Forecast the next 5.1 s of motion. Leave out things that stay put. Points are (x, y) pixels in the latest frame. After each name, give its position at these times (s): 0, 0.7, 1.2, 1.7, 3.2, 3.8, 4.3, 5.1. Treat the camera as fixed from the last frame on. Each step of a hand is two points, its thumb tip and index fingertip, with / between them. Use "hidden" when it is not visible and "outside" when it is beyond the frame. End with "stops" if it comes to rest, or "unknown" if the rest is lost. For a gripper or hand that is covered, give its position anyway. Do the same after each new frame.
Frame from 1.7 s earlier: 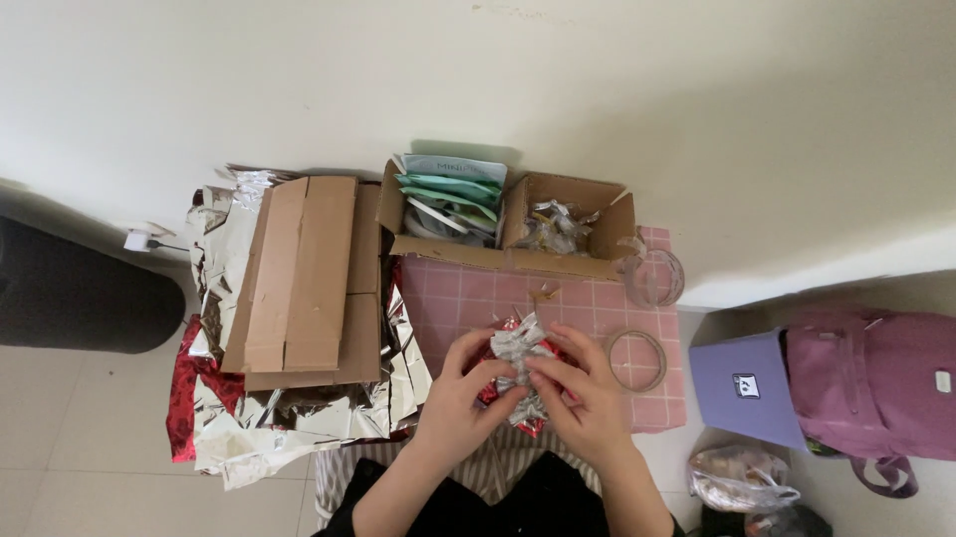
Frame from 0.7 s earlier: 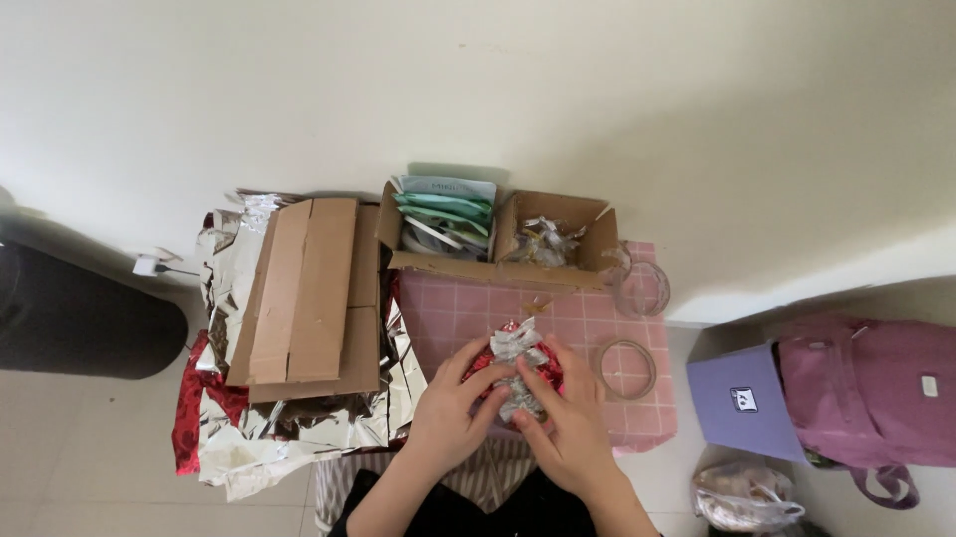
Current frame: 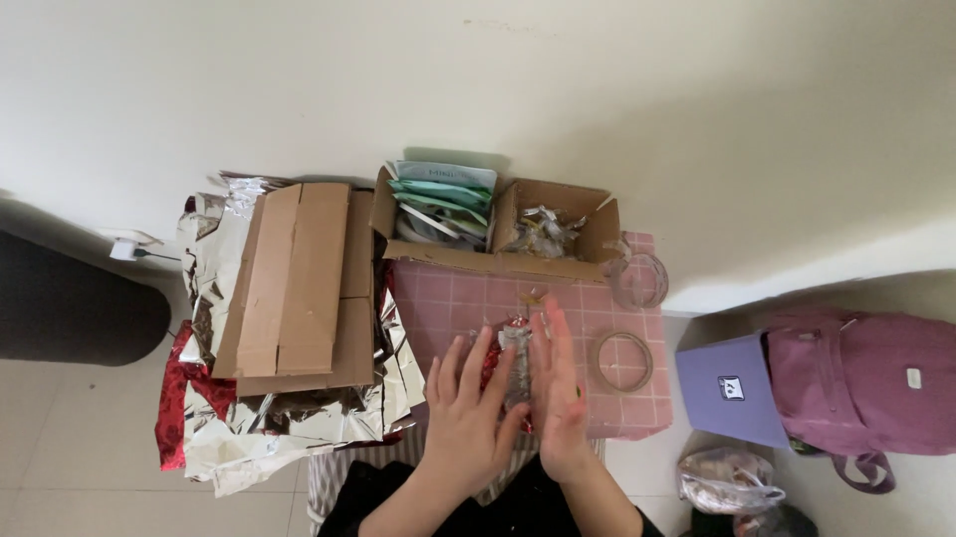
left hand: (522, 403)/(510, 349) (556, 429)/(516, 355) (546, 422)/(516, 356) (553, 431)/(505, 336) (560, 456)/(531, 376) (530, 418)/(521, 368) (508, 403)/(509, 395) (513, 405)/(515, 396)
right hand: (582, 405)/(557, 312) (614, 409)/(565, 311) (640, 401)/(567, 310) (491, 468)/(525, 340) (505, 504)/(537, 384) (537, 432)/(541, 377) (527, 410)/(544, 365) (532, 414)/(565, 371)

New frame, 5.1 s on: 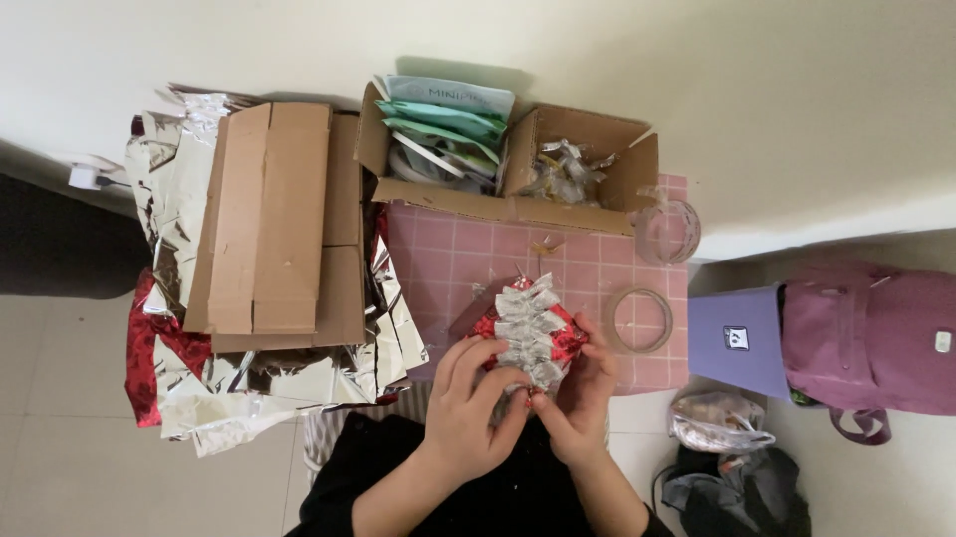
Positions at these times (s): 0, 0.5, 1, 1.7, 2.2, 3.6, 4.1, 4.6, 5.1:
red gift box with silver ruffled bow: (527, 337) (526, 339) (537, 358) (507, 356) (497, 351) (513, 355) (519, 353) (519, 359) (533, 353)
left hand: (520, 388)/(523, 377) (518, 392)/(512, 356) (495, 359)/(505, 330) (474, 342)/(483, 337) (474, 338)/(476, 330) (503, 351)/(504, 343) (508, 342)/(514, 331) (508, 353)/(510, 345) (534, 364)/(528, 359)
right hand: (540, 395)/(582, 349) (543, 409)/(552, 349) (573, 397)/(571, 318) (537, 347)/(534, 336) (491, 342)/(491, 342) (526, 364)/(524, 360) (521, 358)/(527, 353) (551, 376)/(546, 371) (558, 369)/(554, 365)

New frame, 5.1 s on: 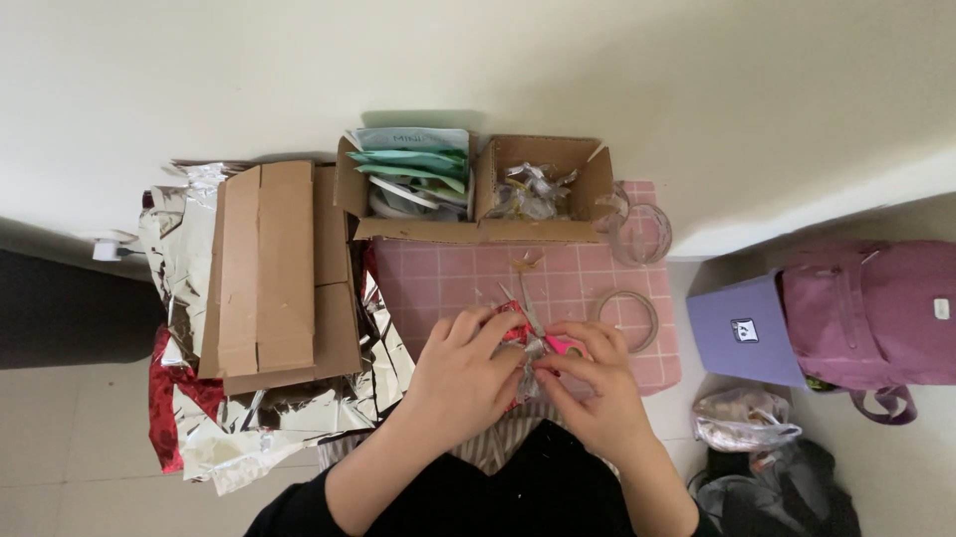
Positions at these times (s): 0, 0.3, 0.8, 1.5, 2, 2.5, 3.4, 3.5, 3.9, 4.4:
red gift box with silver ruffled bow: (515, 358) (522, 358) (531, 355) (511, 360) (504, 357) (502, 357) (486, 342) (494, 337) (502, 330) (504, 332)
left hand: (517, 368)/(511, 364) (527, 374)/(518, 362) (531, 360)/(523, 351) (452, 338)/(460, 326) (459, 337)/(453, 327) (457, 335)/(448, 344) (435, 308)/(455, 284) (448, 320)/(470, 289) (459, 310)/(472, 300) (446, 297)/(470, 303)
right hand: (539, 370)/(535, 367) (541, 368)/(543, 361) (544, 362)/(542, 359) (552, 392)/(563, 373) (543, 411)/(546, 372) (533, 392)/(542, 374) (484, 391)/(532, 315) (478, 383)/(536, 315) (483, 378)/(499, 326) (486, 381)/(498, 328)

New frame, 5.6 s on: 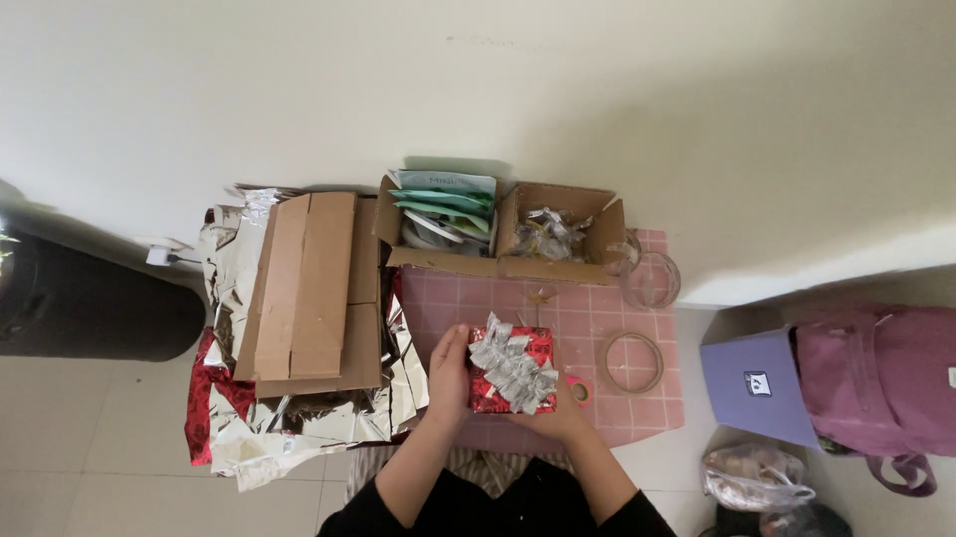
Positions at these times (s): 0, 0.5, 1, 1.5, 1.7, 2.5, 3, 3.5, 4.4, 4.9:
pink-handled scissors: (563, 374) (563, 374) (563, 374) (553, 374) (555, 373) (582, 380) (567, 405) (554, 401) (580, 404) (580, 402)
left hand: (466, 328)/(476, 335) (459, 332)/(481, 324) (510, 390)/(504, 360) (525, 386)/(503, 372) (532, 384)/(508, 369) (511, 380)/(521, 364) (512, 375)/(514, 368) (506, 379)/(514, 373) (511, 383)/(513, 357) (498, 385)/(502, 364)
right hand: (504, 412)/(527, 360) (492, 414)/(536, 342) (544, 421)/(549, 366) (548, 402)/(559, 364) (545, 407)/(561, 364) (581, 422)/(586, 371) (584, 449)/(571, 401) (572, 434)/(556, 394) (571, 451)/(581, 396) (567, 455)/(581, 398)

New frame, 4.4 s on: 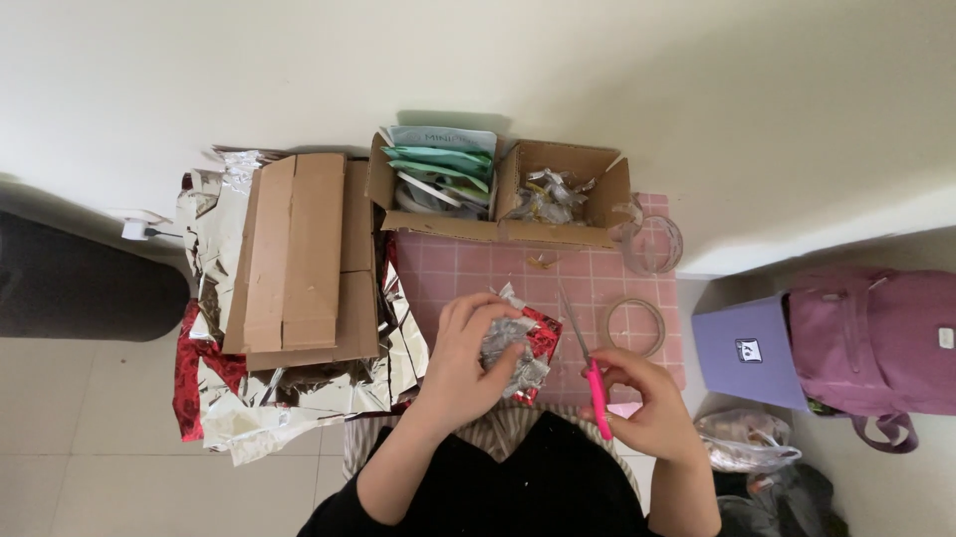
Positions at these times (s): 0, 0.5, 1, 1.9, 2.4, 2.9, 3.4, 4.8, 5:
pink-handled scissors: (589, 367) (588, 365) (601, 409) (591, 423) (580, 417) (588, 416) (584, 415) (583, 430) (576, 423)
left hand: (519, 345)/(520, 318) (504, 347)/(508, 326) (501, 363)/(523, 364) (503, 367)/(510, 371) (507, 370)/(515, 370) (539, 374)/(534, 359) (520, 385)/(524, 383) (526, 379)/(524, 378) (526, 379)/(524, 378)
right hand: (579, 414)/(588, 358) (574, 418)/(589, 361) (604, 462)/(598, 403) (603, 477)/(585, 428) (590, 469)/(575, 420) (607, 463)/(578, 424) (602, 467)/(577, 418) (585, 483)/(577, 424) (580, 479)/(572, 421)

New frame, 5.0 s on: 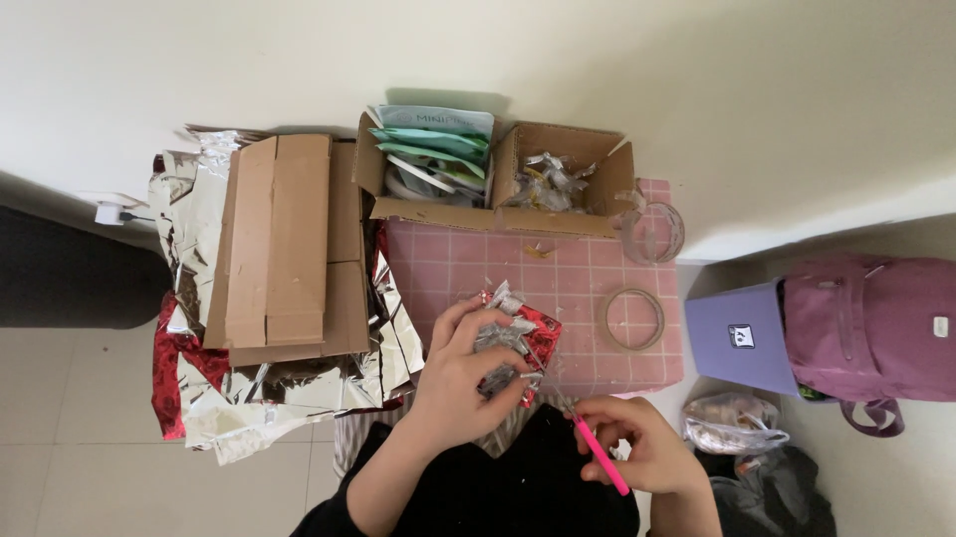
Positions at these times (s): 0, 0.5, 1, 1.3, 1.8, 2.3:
pink-handled scissors: (577, 419) (588, 423) (584, 416) (585, 410) (588, 409) (595, 398)
right hand: (580, 476)/(572, 416) (601, 481)/(581, 416) (591, 476)/(577, 416) (590, 466)/(575, 408) (595, 467)/(580, 404) (604, 456)/(586, 400)

